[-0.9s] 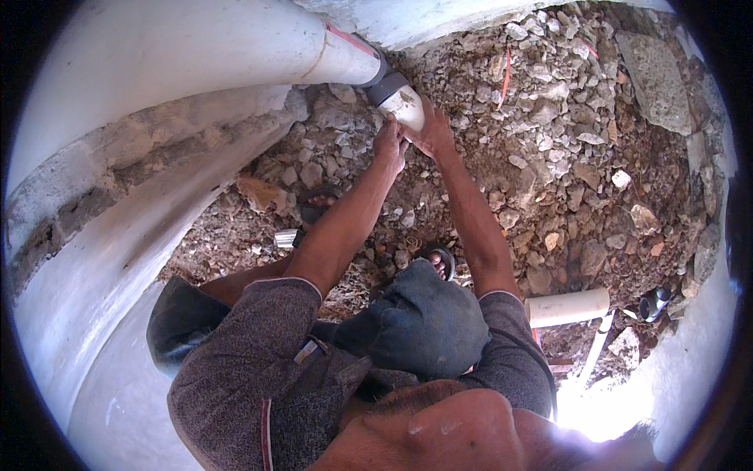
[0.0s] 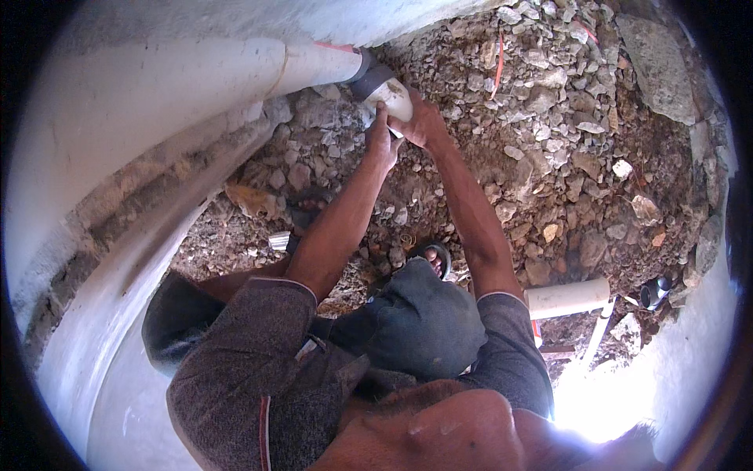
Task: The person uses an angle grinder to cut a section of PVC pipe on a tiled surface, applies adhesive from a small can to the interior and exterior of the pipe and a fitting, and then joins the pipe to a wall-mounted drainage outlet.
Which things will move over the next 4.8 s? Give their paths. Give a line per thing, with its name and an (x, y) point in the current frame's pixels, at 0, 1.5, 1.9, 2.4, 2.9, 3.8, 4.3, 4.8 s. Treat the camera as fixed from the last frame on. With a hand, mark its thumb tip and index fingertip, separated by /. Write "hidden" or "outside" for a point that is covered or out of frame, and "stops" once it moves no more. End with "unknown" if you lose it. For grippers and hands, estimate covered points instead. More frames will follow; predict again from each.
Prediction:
left hand: (376, 105)/(392, 107) (302, 112)/(312, 109) (291, 107)/(302, 103) (332, 107)/(330, 101) (359, 115)/(352, 102) (455, 175)/(455, 154) (534, 295)/(545, 269) (423, 164)/(453, 149)
right hand: (384, 120)/(407, 87) (444, 107)/(450, 105) (428, 99)/(432, 95) (426, 109)/(425, 91) (448, 143)/(447, 135) (450, 306)/(459, 292) (537, 230)/(535, 198) (536, 297)/(559, 300)

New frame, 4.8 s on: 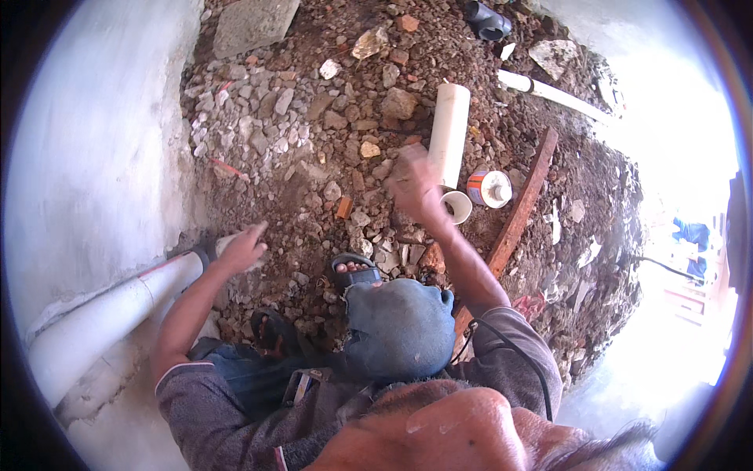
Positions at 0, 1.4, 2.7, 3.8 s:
long white PVC pipe section: (448, 134) (258, 179) (263, 164) (347, 113)
left hand: (264, 247)/(266, 222) (266, 291)/(262, 282) (263, 285)/(260, 274) (264, 264)/(262, 252)
right hand: (390, 180)/(402, 153) (255, 201)/(263, 174) (257, 185)/(274, 159) (334, 131)/(359, 113)

